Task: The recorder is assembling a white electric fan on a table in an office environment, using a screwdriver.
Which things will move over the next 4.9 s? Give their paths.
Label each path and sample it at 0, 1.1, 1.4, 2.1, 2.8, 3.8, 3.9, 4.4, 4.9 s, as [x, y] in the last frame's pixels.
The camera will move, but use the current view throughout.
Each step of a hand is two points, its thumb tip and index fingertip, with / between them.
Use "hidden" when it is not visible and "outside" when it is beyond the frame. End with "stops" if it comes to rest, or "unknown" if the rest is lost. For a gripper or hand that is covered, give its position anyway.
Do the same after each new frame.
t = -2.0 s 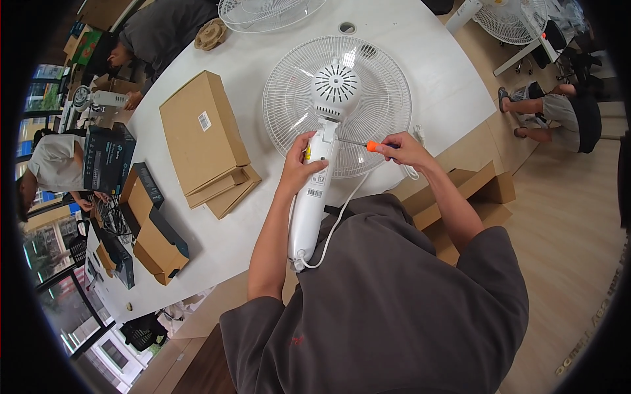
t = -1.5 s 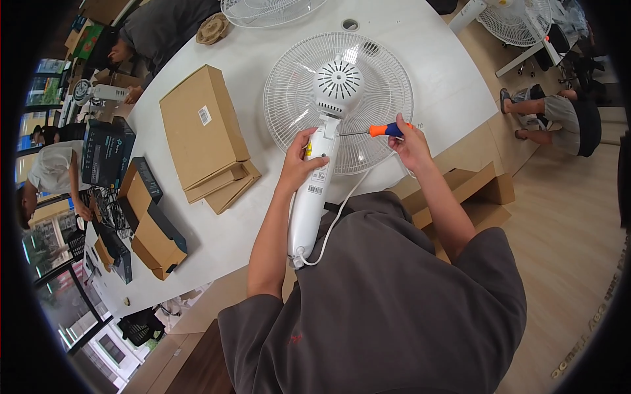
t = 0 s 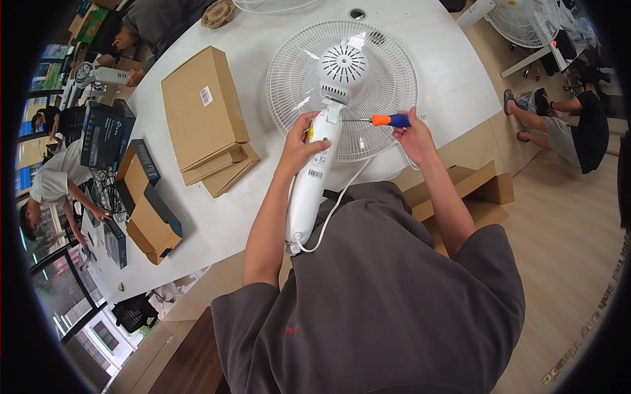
orange and blue screwdriver: [380, 120] [381, 122] [380, 127] [379, 121] [379, 126] [377, 134] [378, 132] [379, 121] [380, 120]
right hand: [410, 109]/[400, 116] [398, 121]/[399, 115] [397, 120]/[397, 128] [404, 107]/[399, 125] [398, 120]/[393, 125] [398, 123]/[394, 142] [397, 124]/[394, 136] [404, 113]/[400, 115] [398, 120]/[399, 117]

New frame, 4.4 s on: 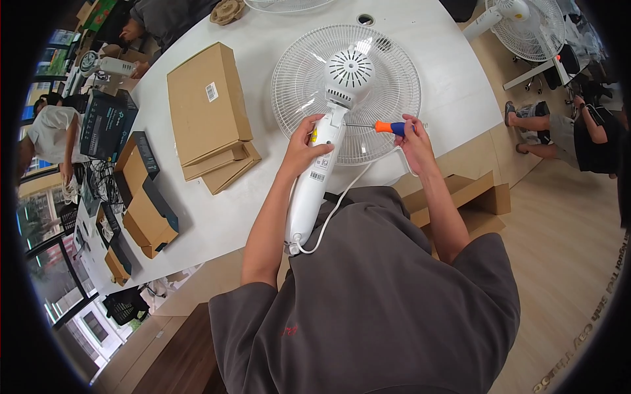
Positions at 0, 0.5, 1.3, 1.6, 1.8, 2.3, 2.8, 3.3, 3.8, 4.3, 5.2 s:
right hand: [406, 120]/[403, 121] [401, 126]/[402, 123] [400, 123]/[403, 117] [402, 119]/[400, 124] [400, 126]/[401, 125] [403, 124]/[398, 132] [399, 135]/[404, 123] [401, 123]/[400, 129] [408, 120]/[400, 123] [403, 126]/[402, 128] [401, 129]/[402, 123]

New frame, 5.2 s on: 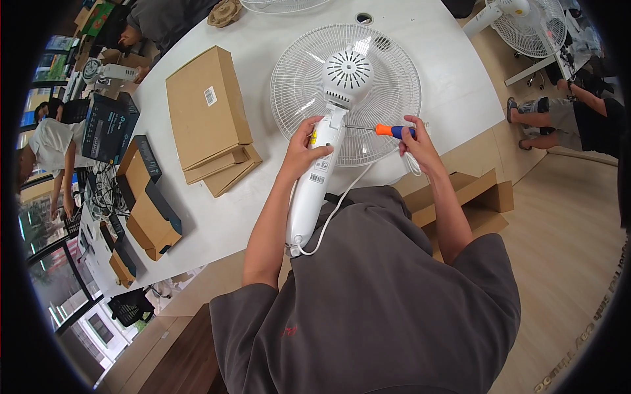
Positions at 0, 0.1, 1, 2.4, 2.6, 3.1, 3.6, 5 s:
orange and blue screwdriver: [382, 130] [381, 132] [382, 131] [382, 127] [383, 121] [386, 105] [384, 107] [383, 111]
white electric fan: [337, 105] [336, 105] [336, 105] [338, 104] [338, 95] [339, 80] stops
left hand: [331, 151]/[324, 119] [331, 151]/[324, 119] [330, 151]/[323, 119] [331, 148]/[325, 117] [333, 139]/[326, 108] [339, 119]/[329, 92] [339, 120]/[327, 94] [338, 124]/[327, 97]
right hand: [401, 128]/[402, 122] [399, 130]/[399, 130] [401, 126]/[399, 131] [411, 118]/[399, 125] [406, 115]/[400, 126] [403, 110]/[404, 101] [408, 100]/[403, 113] [405, 103]/[400, 114]

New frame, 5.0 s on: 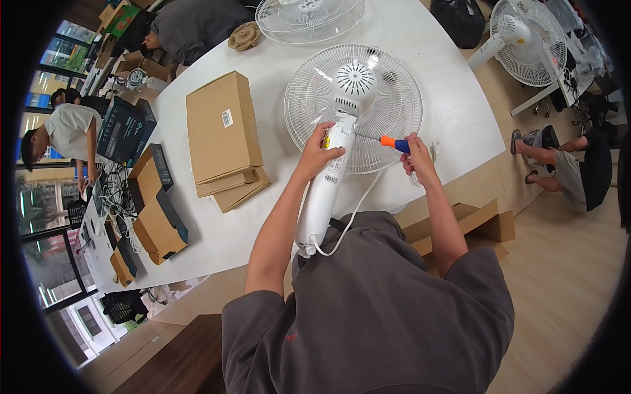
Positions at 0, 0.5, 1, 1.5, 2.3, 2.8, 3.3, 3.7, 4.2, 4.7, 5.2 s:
white electric fan: [346, 113] [345, 112] [345, 112] [346, 112] [346, 113] [348, 114] [348, 114] [348, 114] [350, 111] [335, 120] [341, 115]
right hand: [408, 135]/[403, 145] [403, 144]/[408, 135] [411, 132]/[407, 145] [409, 130]/[411, 126] [406, 143]/[407, 131] [413, 128]/[405, 142] [408, 139]/[408, 129] [418, 130]/[407, 134] [412, 131]/[405, 138] [396, 133]/[395, 145] [398, 133]/[396, 140]

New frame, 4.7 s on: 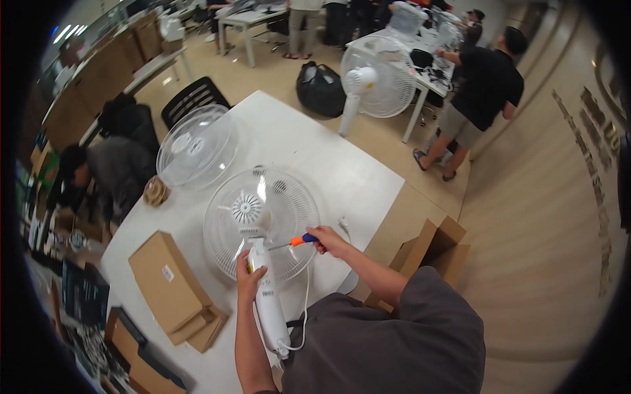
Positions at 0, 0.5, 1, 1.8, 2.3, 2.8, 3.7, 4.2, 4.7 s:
left hand: [266, 270]/[252, 251] [266, 265]/[251, 247] [266, 265]/[252, 248] [265, 266]/[250, 248] [272, 261]/[257, 245] stops
right hand: [308, 227]/[313, 237] [309, 227]/[312, 232] [308, 228]/[309, 222] [308, 232]/[307, 228] [318, 221]/[316, 231] [315, 229]/[314, 223] stops

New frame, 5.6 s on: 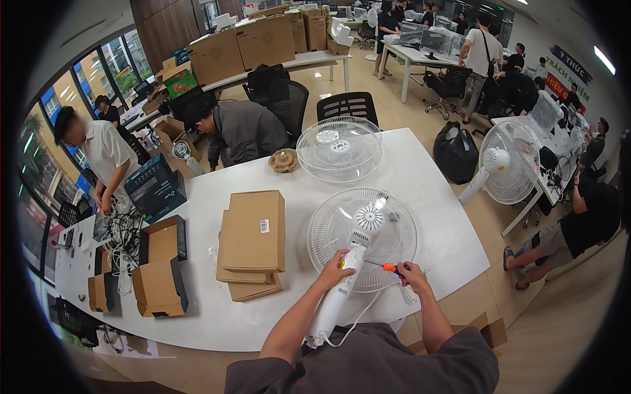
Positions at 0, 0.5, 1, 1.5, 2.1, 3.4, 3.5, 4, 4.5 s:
orange and blue screwdriver: [388, 267] [389, 266] [394, 265] [396, 262] stops
left hand: [355, 272]/[348, 252] [354, 272]/[347, 252] [361, 269]/[356, 249] [361, 267]/[356, 247] stops
right hand: [397, 264]/[398, 271] [399, 263]/[400, 271] [402, 273]/[408, 265] [406, 258]/[407, 266] [406, 259]/[408, 261] [405, 262]/[410, 257] [405, 260]/[410, 256] [406, 258]/[408, 261] [407, 254]/[406, 264]

